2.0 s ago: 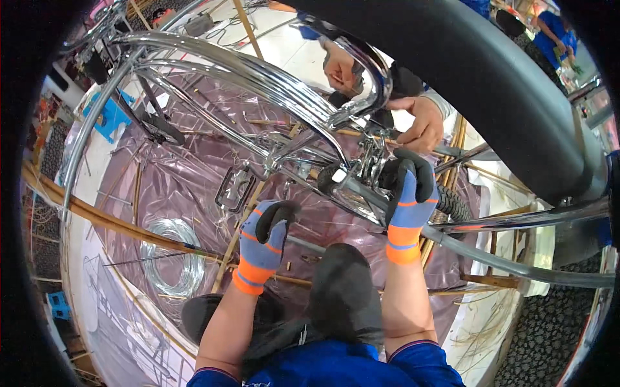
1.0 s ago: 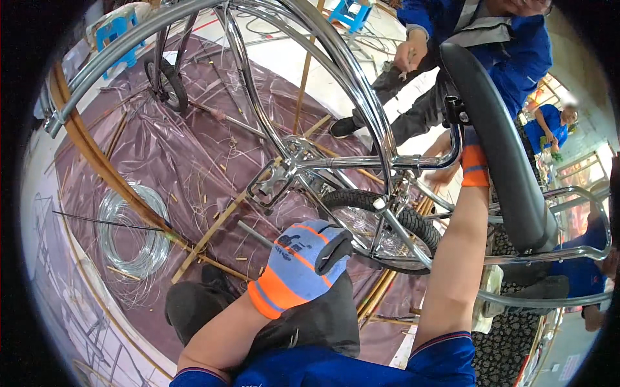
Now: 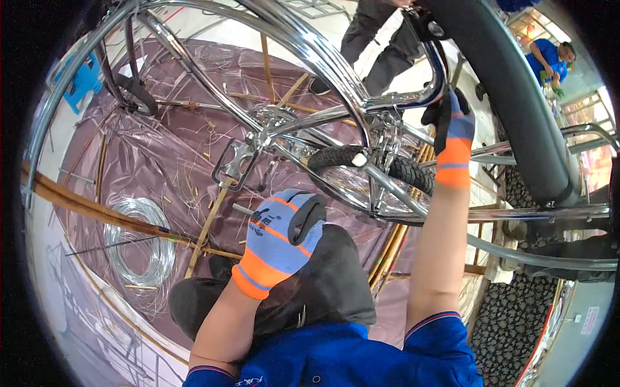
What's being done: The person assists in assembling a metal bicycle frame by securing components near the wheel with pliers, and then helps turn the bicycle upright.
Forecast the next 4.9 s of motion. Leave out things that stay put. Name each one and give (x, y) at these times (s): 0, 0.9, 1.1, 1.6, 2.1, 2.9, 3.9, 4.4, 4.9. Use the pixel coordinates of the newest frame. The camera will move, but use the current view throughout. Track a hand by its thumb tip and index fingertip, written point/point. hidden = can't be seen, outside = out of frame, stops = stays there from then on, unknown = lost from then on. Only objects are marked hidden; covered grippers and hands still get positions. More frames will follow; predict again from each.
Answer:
small metal wrench: (456, 75) (427, 127) (412, 132) (407, 144) (402, 147) (392, 124) (396, 147) (399, 145) (412, 149)
left hand: (313, 220)/(319, 200) (324, 219)/(329, 203) (309, 204)/(313, 191) (347, 153)/(345, 141) (353, 153)/(352, 144) (353, 154)/(355, 145) (356, 153)/(356, 144) (359, 155)/(360, 145) (360, 155)/(361, 146)
right hand: (449, 86)/(431, 86) (405, 139)/(404, 126) (400, 145)/(398, 135) (397, 151)/(396, 142) (394, 155)/(392, 148) (393, 135)/(393, 129) (397, 150)/(389, 145) (395, 147)/(391, 145) (408, 153)/(407, 147)

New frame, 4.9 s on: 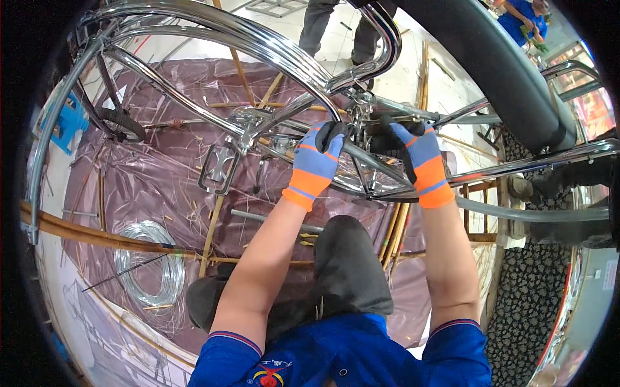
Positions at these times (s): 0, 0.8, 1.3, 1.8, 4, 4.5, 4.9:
small metal wrench: (389, 120) (390, 114) (382, 124) (384, 122) (383, 125) (376, 127) (370, 127)
right hand: (386, 124)/(385, 119) (387, 119)/(387, 111) (385, 124)/(374, 121) (380, 121)/(367, 122) (385, 124)/(374, 123) (390, 124)/(374, 126) (382, 123)/(377, 120)

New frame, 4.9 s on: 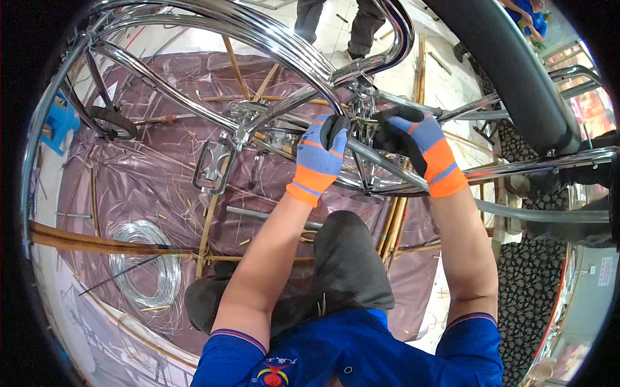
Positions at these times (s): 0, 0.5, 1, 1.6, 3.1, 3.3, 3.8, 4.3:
small metal wrench: (373, 122) (424, 129) (337, 242) (330, 241) (124, 180) (179, 170) hidden hidden
left hand: (341, 131)/(339, 124) (336, 129)/(336, 121) (321, 130)/(324, 117) (306, 126)/(311, 110) (278, 325)/(270, 282) (252, 329)/(238, 291) (244, 280)/(236, 249) (283, 248)/(285, 234)
right hand: (386, 118)/(379, 115) (439, 127)/(434, 115) (340, 246)/(337, 239) (331, 247)/(326, 237) (140, 181)/(133, 164) (181, 177)/(178, 169) (200, 233)/(200, 222) (266, 269)/(263, 258)

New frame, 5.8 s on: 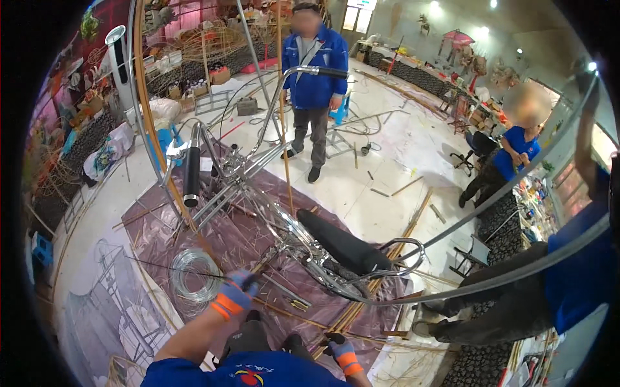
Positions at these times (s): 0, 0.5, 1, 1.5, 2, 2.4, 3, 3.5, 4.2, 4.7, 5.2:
small metal wrench: hidden (327, 333) (295, 319) (329, 279) (357, 249) (352, 264) (318, 306) (345, 325) (343, 319) (330, 323) (311, 362)
left hand: (253, 286)/(254, 279) (205, 202)/(210, 181) (224, 229)/(222, 215) (229, 229)/(230, 211) (226, 221)/(231, 210) (217, 203)/(221, 198) (208, 185)/(217, 185) (218, 192)/(226, 187) (230, 196)/(234, 192) (220, 194)/(219, 188) (305, 293)/(305, 286)
right hand: (329, 340)/(326, 334) (330, 340)/(329, 334) (295, 324)/(297, 318) (334, 297)/(340, 284) (361, 268)/(365, 254) (359, 277)/(355, 265) (325, 314)/(323, 305) (351, 327)/(349, 327) (343, 325)/(348, 323) (337, 329)/(336, 326) (317, 358)/(317, 355)

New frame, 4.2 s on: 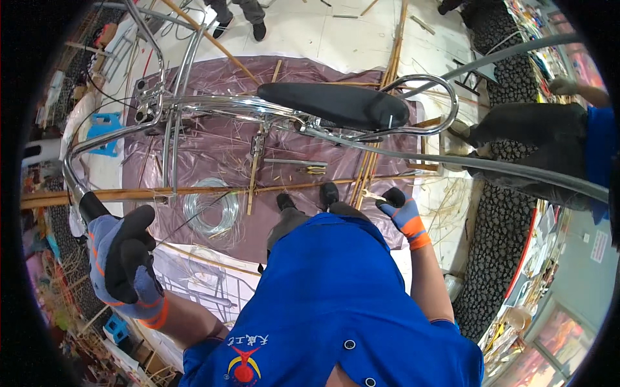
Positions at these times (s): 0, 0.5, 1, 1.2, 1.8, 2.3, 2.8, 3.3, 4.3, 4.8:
small metal wrench: (375, 197) (361, 203) (357, 246) (355, 258) (357, 256) (356, 249) hidden hidden hidden hidden
left hand: (130, 241)/(134, 208) (119, 267)/(118, 224) (319, 184)/(315, 173) (346, 140)/(340, 135) (351, 129)/(349, 121) (352, 132)/(351, 128) (345, 142)/(345, 138) (352, 145)/(344, 141) (348, 152)/(348, 142) (349, 153)/(349, 140)
right hand: (378, 206)/(382, 201) (371, 208)/(369, 203) (361, 238)/(360, 233) (364, 262)/(363, 259) (365, 261)/(362, 258) (364, 251)/(361, 248) (388, 156)/(388, 156) (377, 144)/(376, 140) (358, 149)/(363, 141) (365, 148)/(370, 141)

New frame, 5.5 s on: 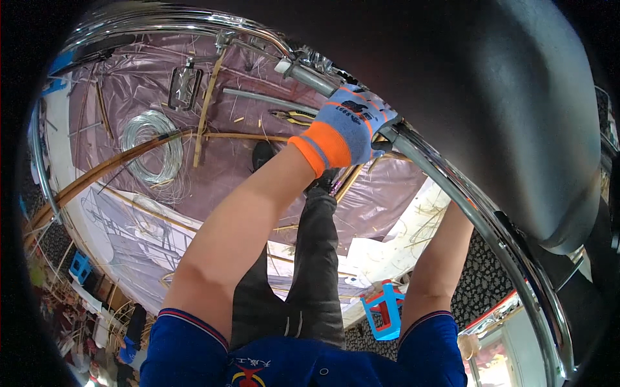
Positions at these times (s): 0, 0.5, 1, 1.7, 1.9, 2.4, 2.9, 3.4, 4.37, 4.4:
left hand: (371, 146)/(386, 117) (369, 131)/(379, 116) (369, 129)/(378, 116) (370, 146)/(387, 115) (368, 144)/(384, 115) (370, 147)/(377, 119) (370, 142)/(381, 114) (380, 146)/(387, 113) (369, 150)/(378, 119) (371, 150)/(380, 119)
right hand: (470, 144)/(478, 139) (472, 143)/(479, 138) (438, 139)/(444, 132) (447, 139)/(452, 131) (467, 144)/(472, 136) (462, 149)/(466, 141) (454, 141)/(458, 133) (449, 149)/(451, 142) (422, 123)/(423, 117) (424, 123)/(425, 117)

